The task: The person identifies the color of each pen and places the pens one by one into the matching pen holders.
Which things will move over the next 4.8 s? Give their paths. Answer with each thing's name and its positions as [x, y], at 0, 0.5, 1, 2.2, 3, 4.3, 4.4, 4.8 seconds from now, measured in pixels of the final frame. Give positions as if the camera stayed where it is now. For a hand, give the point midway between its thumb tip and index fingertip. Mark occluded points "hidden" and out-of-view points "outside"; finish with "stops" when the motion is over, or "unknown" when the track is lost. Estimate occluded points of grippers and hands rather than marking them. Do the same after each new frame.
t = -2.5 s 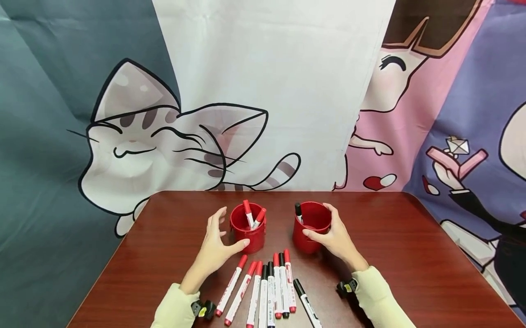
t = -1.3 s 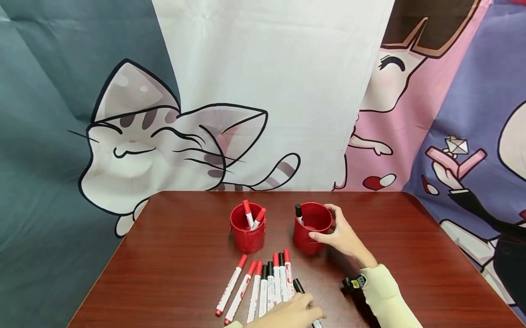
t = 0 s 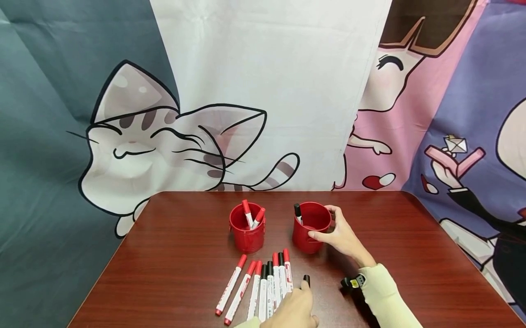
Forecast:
black-capped white marker: [308, 292] [311, 293] [306, 271] [309, 204] [308, 211] [307, 220] stops
left hand: [311, 308] [311, 313] [307, 273] [311, 207] [309, 211] [308, 218] stops

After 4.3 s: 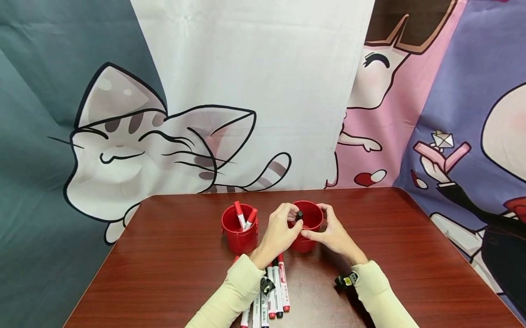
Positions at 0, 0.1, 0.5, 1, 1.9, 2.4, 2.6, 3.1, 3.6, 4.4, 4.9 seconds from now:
left hand: [300, 217] [300, 217] [297, 218] [288, 233] [260, 239] [234, 218] [234, 216] [238, 216] [240, 218] [234, 222] [232, 224]
right hand: [310, 221] [310, 221] [310, 221] [310, 221] [310, 221] [310, 221] [310, 221] [310, 221] [310, 221] [289, 248] [280, 267]

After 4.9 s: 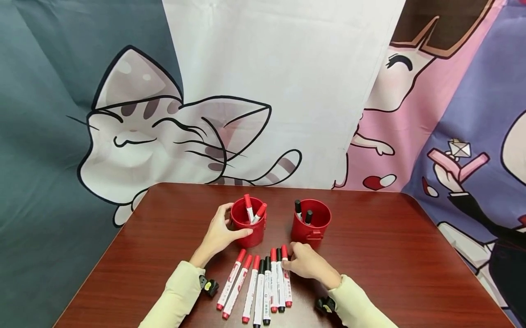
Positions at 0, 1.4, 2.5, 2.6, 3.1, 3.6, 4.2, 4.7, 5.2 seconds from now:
red-capped white marker: [286, 275] [284, 246] [262, 213] [259, 209] [255, 198] [250, 203] [248, 211] [249, 212] [252, 215]
right hand: [285, 263] [280, 237] [260, 207] [258, 204] [253, 194] [247, 199] [247, 210] stops

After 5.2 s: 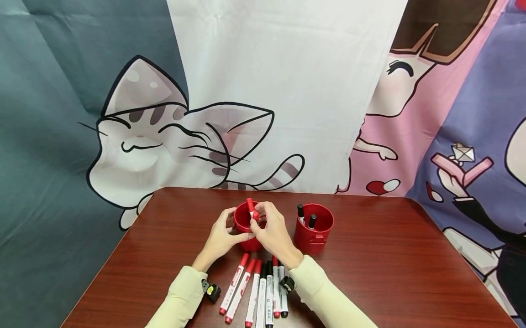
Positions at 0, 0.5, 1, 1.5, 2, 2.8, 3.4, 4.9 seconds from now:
left hand: [244, 222] [244, 222] [243, 223] [236, 224] [235, 223] [272, 254] [287, 281] [288, 292]
right hand: [252, 216] [261, 219] [276, 226] [298, 221] [318, 218] [321, 219] [320, 220] [318, 223]

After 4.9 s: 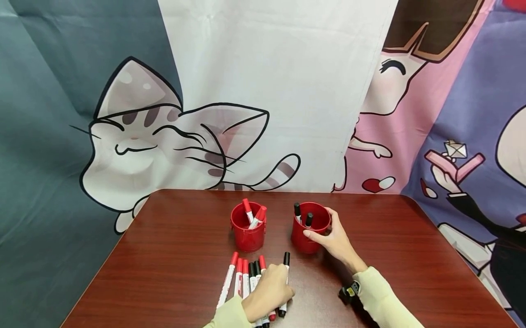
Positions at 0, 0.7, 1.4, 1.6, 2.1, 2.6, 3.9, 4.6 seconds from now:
black-capped white marker: [284, 284] [289, 267] [289, 239] [287, 234] [291, 216] [294, 207] [303, 204] [306, 214]
left hand: [286, 292] [289, 273] [290, 247] [289, 240] [294, 223] [297, 212] [304, 208] [304, 212]

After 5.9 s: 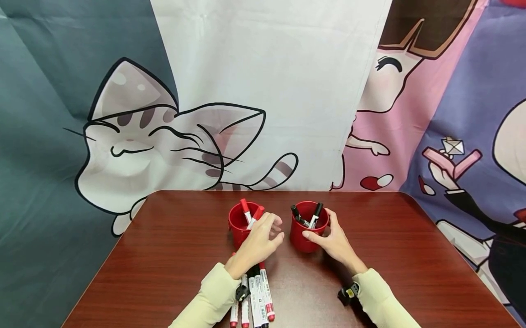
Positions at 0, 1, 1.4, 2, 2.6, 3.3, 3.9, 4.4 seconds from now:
left hand: [282, 231] [251, 231] [237, 225] [238, 216] [243, 220] stops
right hand: [314, 222] [313, 222] [314, 223] [314, 223] [313, 222] [317, 218] [274, 254] [267, 281]

